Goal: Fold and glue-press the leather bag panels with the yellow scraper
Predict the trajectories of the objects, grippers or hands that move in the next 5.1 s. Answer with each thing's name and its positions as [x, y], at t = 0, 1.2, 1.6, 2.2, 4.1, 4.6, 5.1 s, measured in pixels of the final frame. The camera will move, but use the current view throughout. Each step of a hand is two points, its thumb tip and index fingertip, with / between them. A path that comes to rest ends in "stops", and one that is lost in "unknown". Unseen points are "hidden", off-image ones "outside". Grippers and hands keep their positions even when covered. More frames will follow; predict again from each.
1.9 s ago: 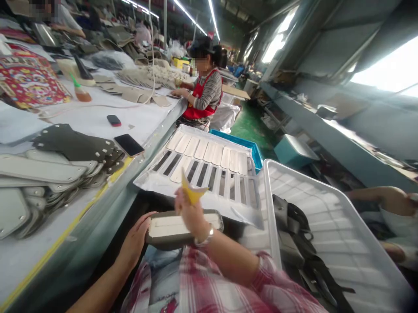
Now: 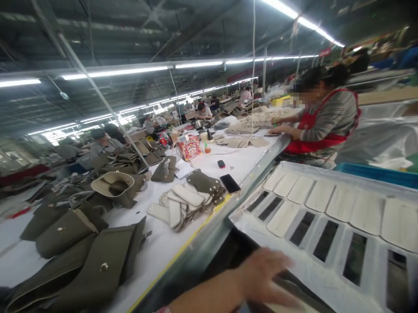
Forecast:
olive leather bag body: hidden outside outside [326, 302] [287, 285] [291, 309] outside
olive studded base panel: hidden [269, 303] outside outside [294, 303] [290, 309] outside

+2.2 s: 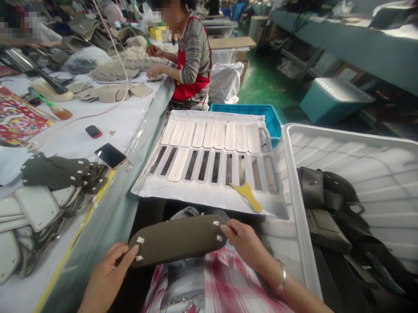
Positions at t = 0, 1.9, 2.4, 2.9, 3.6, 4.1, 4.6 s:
olive leather bag body: [186, 217] [157, 231] [166, 242] [171, 245] [180, 239] [167, 243] [165, 247]
olive studded base panel: [178, 239] [165, 238] [169, 239] [173, 239] [180, 236] [172, 238] [172, 239]

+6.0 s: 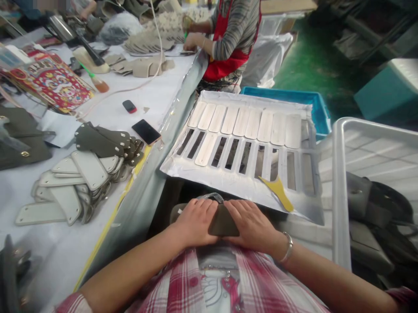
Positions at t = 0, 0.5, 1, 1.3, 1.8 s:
olive leather bag body: [219, 224] [210, 228] [208, 233] [213, 235] [223, 240]
olive studded base panel: [221, 220] [210, 221] [208, 225] [213, 229] [225, 231]
left hand: [220, 236]/[218, 205] [205, 225]/[204, 201] [195, 202]/[198, 188] [204, 213]/[205, 214] [206, 202]/[206, 195]
right hand: [224, 237]/[223, 205] [217, 216]/[226, 205] [218, 202]/[219, 195] [212, 210]/[213, 214] [230, 189]/[225, 191]

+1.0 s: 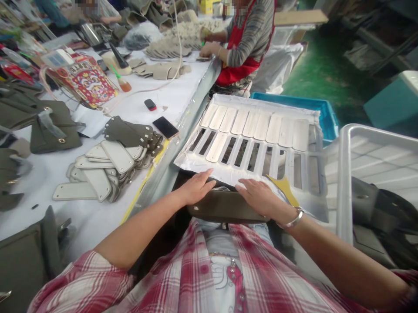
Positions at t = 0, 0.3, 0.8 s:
olive leather bag body: [225, 211] [229, 214] [240, 216]
olive studded base panel: [225, 205] [229, 210] [241, 209]
left hand: [215, 185]/[216, 174] [221, 196]/[221, 198] [225, 184]/[224, 179]
right hand: [235, 186]/[234, 181] [228, 193]/[228, 198] [248, 172]/[241, 176]

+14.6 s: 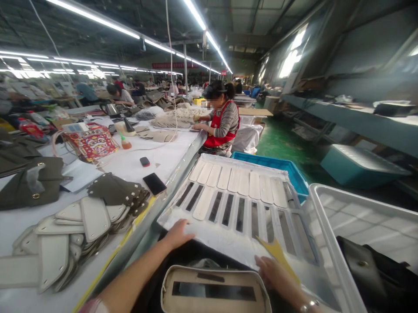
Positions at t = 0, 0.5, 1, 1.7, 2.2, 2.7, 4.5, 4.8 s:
olive leather bag body: [214, 290] hidden hidden hidden hidden hidden [204, 301] [198, 303]
white oblong insert strip: [204, 203] [204, 203] [209, 198] [204, 198] [204, 197] [211, 187] [208, 271] [199, 281]
left hand: [191, 235]/[188, 227] [203, 222]/[204, 216] [210, 208]/[208, 208] [202, 202]/[201, 201] [197, 204]/[197, 198] [201, 191]/[200, 184] [173, 306]/[170, 297] [161, 296]/[160, 278]
right hand: [263, 259]/[260, 276] [241, 268]/[238, 254] [242, 270]/[237, 252] [247, 270]/[239, 245] [248, 266]/[236, 246] unknown

